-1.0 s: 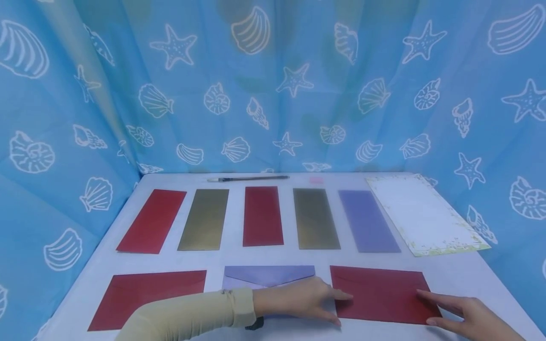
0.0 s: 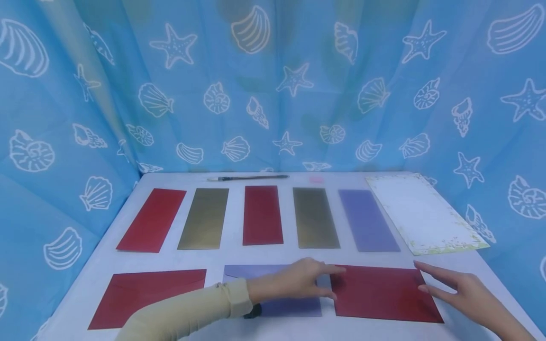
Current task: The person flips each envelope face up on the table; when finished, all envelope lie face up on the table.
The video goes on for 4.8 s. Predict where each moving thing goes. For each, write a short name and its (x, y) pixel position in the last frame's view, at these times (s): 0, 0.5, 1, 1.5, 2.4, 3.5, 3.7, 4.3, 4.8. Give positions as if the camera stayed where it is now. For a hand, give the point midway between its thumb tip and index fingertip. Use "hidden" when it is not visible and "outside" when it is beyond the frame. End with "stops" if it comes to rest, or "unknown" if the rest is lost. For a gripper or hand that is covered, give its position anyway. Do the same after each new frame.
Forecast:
purple envelope: (368, 220) (368, 220) (368, 220) (368, 220) (368, 221) (366, 210) (362, 208) (353, 206) (346, 210)
left hand: (342, 281) (344, 264) (356, 258) (362, 245) (359, 249) (367, 246) (368, 242) (363, 226) (348, 218)
right hand: (414, 273) (407, 252) (400, 243) (397, 239) (394, 242) (397, 223) (389, 221) (368, 220) (368, 229)

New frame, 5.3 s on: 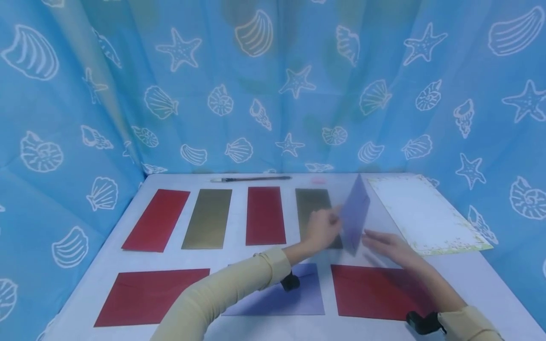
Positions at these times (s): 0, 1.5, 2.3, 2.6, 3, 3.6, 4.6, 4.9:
purple envelope: (355, 214) (365, 218) stops
left hand: (345, 211) (357, 238) (357, 242) (356, 240) (342, 241) (327, 249) (311, 237) (311, 239)
right hand: (365, 232) (390, 229) (389, 230) (389, 231) (380, 240) (373, 240) (339, 231) (335, 232)

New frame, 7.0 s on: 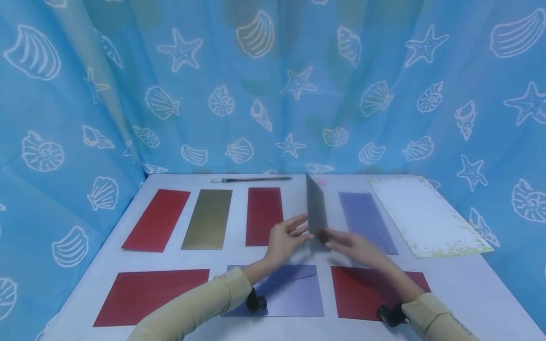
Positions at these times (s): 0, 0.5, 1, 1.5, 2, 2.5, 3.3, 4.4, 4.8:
gold envelope: (317, 209) (320, 213) (320, 212) (316, 210) (307, 202) (313, 206) (316, 213) (311, 220) (311, 220)
left hand: (314, 222) (315, 222) (315, 222) (316, 218) (318, 218) (326, 222) (337, 232) (320, 231) (310, 241)
right hand: (328, 233) (321, 200) (310, 195) (312, 190) (315, 189) (322, 194) (332, 207) (329, 214) (323, 235)

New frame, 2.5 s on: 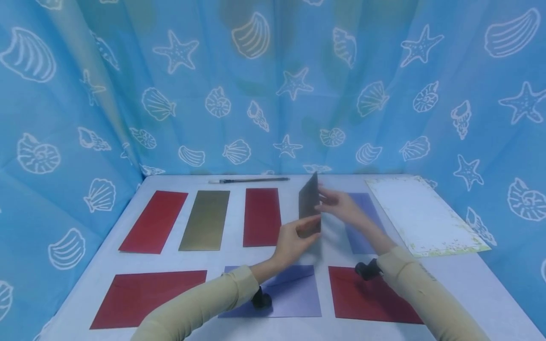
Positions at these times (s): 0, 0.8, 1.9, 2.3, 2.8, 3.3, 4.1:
gold envelope: (310, 207) (314, 213) (308, 220) stops
left hand: (323, 222) (334, 232) (317, 232) (308, 242) (308, 245) (306, 245) (282, 236)
right hand: (319, 194) (330, 207) (326, 214) (320, 236) (320, 242) (320, 241) (307, 228)

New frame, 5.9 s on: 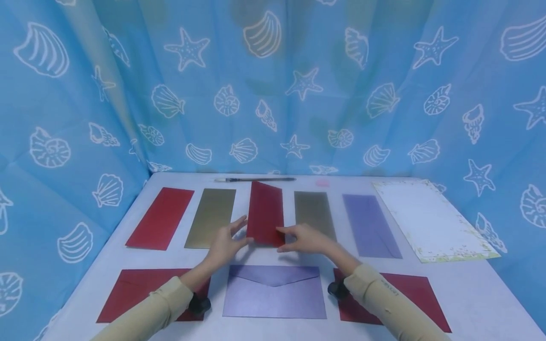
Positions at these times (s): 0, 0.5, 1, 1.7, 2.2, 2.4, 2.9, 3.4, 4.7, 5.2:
left hand: (256, 225) (257, 216) (272, 215) (279, 223) (276, 223) (272, 223) (273, 232) (275, 240) (260, 241) (255, 248)
right hand: (281, 236) (271, 227) (271, 194) (277, 192) (279, 192) (279, 193) (283, 204) (284, 216) (284, 226) (279, 243)

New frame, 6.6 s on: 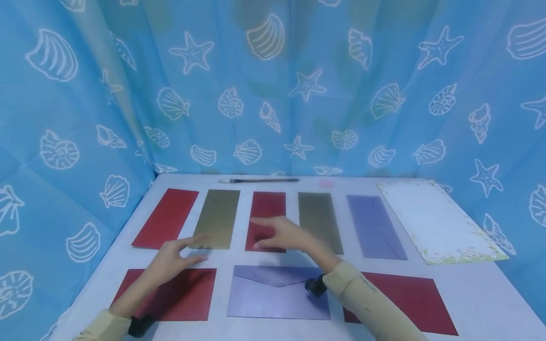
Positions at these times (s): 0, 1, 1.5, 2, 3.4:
gold envelope: (217, 219) (217, 219) (217, 219) (216, 219) (226, 209)
left hand: (214, 242) (201, 237) (203, 237) (205, 235) (226, 217)
right hand: (257, 230) (236, 237) (232, 243) (231, 244) (232, 192)

